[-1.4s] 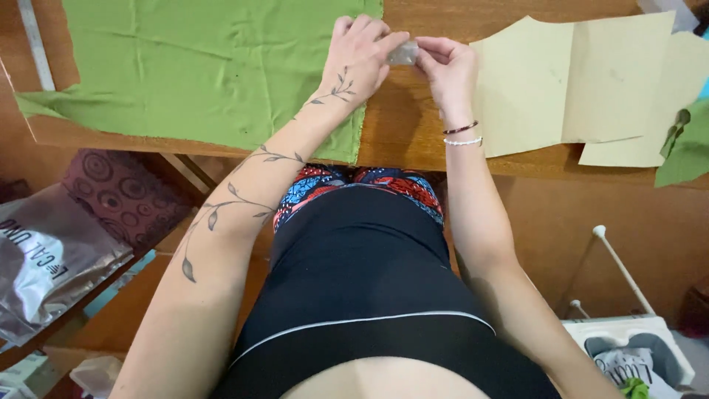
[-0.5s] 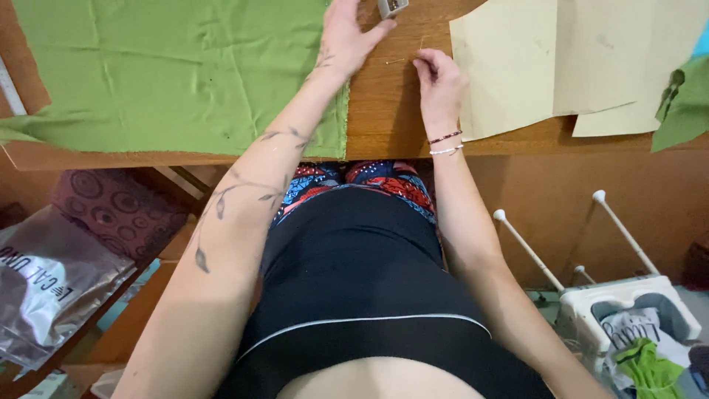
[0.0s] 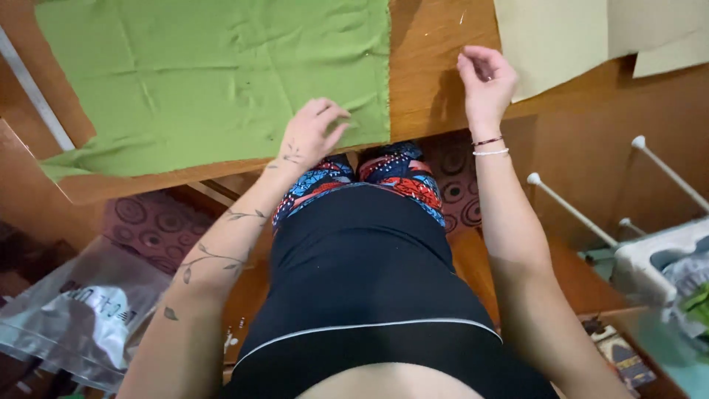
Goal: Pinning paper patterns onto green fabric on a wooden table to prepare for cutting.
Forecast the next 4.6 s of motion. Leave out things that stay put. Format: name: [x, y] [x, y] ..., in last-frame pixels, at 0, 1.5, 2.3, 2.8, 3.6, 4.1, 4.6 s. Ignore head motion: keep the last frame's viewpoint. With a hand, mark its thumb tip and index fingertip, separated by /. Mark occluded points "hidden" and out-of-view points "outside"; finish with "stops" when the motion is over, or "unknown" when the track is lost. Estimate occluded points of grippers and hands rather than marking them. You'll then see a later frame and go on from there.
sewing pin: hidden [372, 124] [365, 111] hidden hidden [367, 64] [367, 64]
sewing pin: [431, 31] hidden hidden hidden [430, 52] [398, 96] [372, 131]
left hand: [349, 124]/[350, 115] [366, 116]/[365, 106] [356, 114]/[358, 103] [357, 128]/[365, 110] [291, 133]/[293, 121] [369, 157]/[353, 133] [365, 157]/[352, 139]
right hand: [459, 58]/[462, 53] [372, 129]/[375, 130] [368, 115]/[365, 114] [405, 82]/[408, 80] [427, 61]/[426, 49] [420, 95]/[416, 93] [375, 134]/[374, 131]

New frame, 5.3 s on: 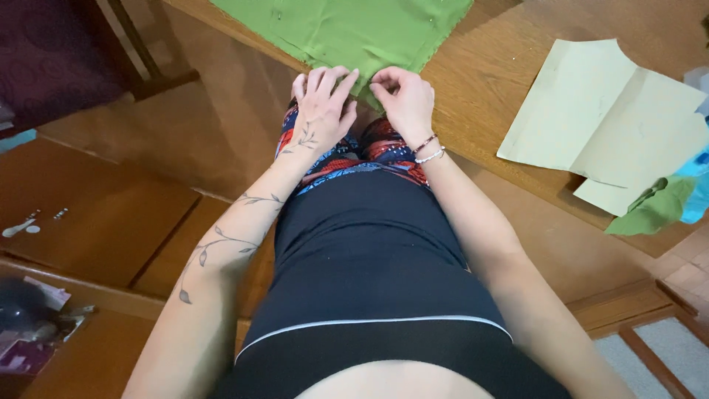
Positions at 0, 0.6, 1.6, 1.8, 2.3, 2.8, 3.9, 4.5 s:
small clear plastic pin box: hidden hidden outside outside [550, 1] [607, 12] [617, 66] outside
translucent plastic box lid: hidden hidden outside outside outside [708, 84] [649, 69] outside
beige paper pattern with centre fold: [606, 116] [606, 116] [606, 116] [606, 116] [606, 116] [606, 116] [606, 116] [570, 99]
sewing pin: [514, 58] [514, 58] [526, 51] outside hidden hidden hidden hidden
left hand: [351, 101]/[356, 77] [349, 100]/[360, 79] [494, 49]/outside [545, 15]/outside [558, 18]/outside [614, 37]/[648, 0] [612, 102]/outside [629, 25]/outside
right hand: [372, 85]/[371, 88] [381, 90]/[389, 83] [521, 53]/[524, 56] [594, 8]/outside [600, 12]/outside outside [613, 77]/[640, 67] [584, 142]/[603, 159]

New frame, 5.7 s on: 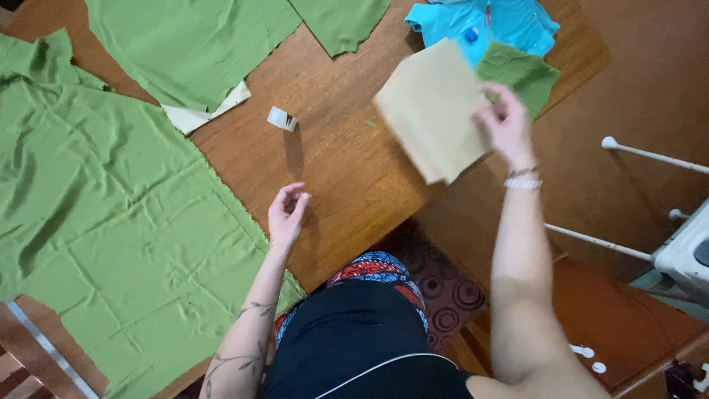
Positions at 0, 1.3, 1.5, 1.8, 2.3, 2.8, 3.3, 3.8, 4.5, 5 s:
beige paper pattern with centre fold: [434, 113] [374, 114] stops
flat beige paper pattern: [430, 117] [352, 129] stops
metal scissors: hidden [450, 108] [448, 108] [449, 113] [231, 296] [193, 388] [322, 283] [309, 296] [307, 294] [299, 303]
left hand: [306, 196]/[301, 184] [305, 261]/[306, 249] [308, 258]/[309, 247] [314, 258]/[314, 248] [275, 267]/[271, 249] [249, 353]/[246, 346] [314, 303]/[317, 298] [293, 296]/[306, 292] stops
right hand: [470, 114]/[479, 90] [453, 126]/[463, 112] [461, 135]/[465, 132] [461, 132]/[465, 132] [285, 274]/[290, 271] [250, 353]/[248, 357] [356, 275]/[358, 261] [344, 283]/[348, 269] [341, 284]/[347, 265] [332, 289]/[338, 271]

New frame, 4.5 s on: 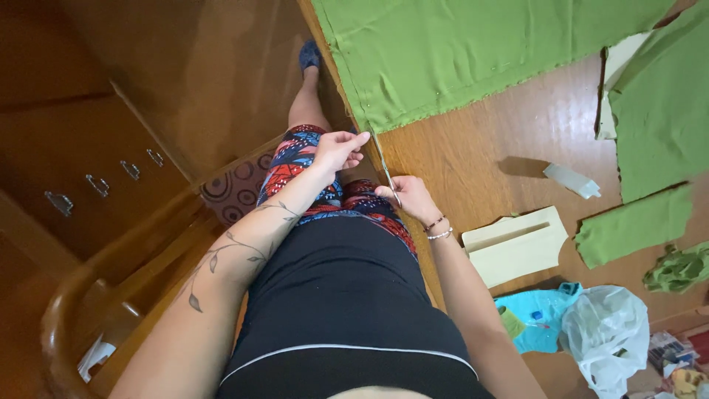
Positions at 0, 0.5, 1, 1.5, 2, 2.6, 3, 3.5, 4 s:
metal scissors: [387, 170] [384, 162] [381, 148] [375, 137] [370, 121] [362, 99] [357, 91] [356, 84] [350, 70]
right hand: [372, 191]/[391, 201] [370, 183]/[388, 192] [366, 169]/[383, 179] [362, 157]/[382, 171] [359, 144]/[377, 158] [350, 123]/[371, 140] [346, 112]/[367, 131] [344, 107]/[368, 126] [339, 92]/[363, 113]

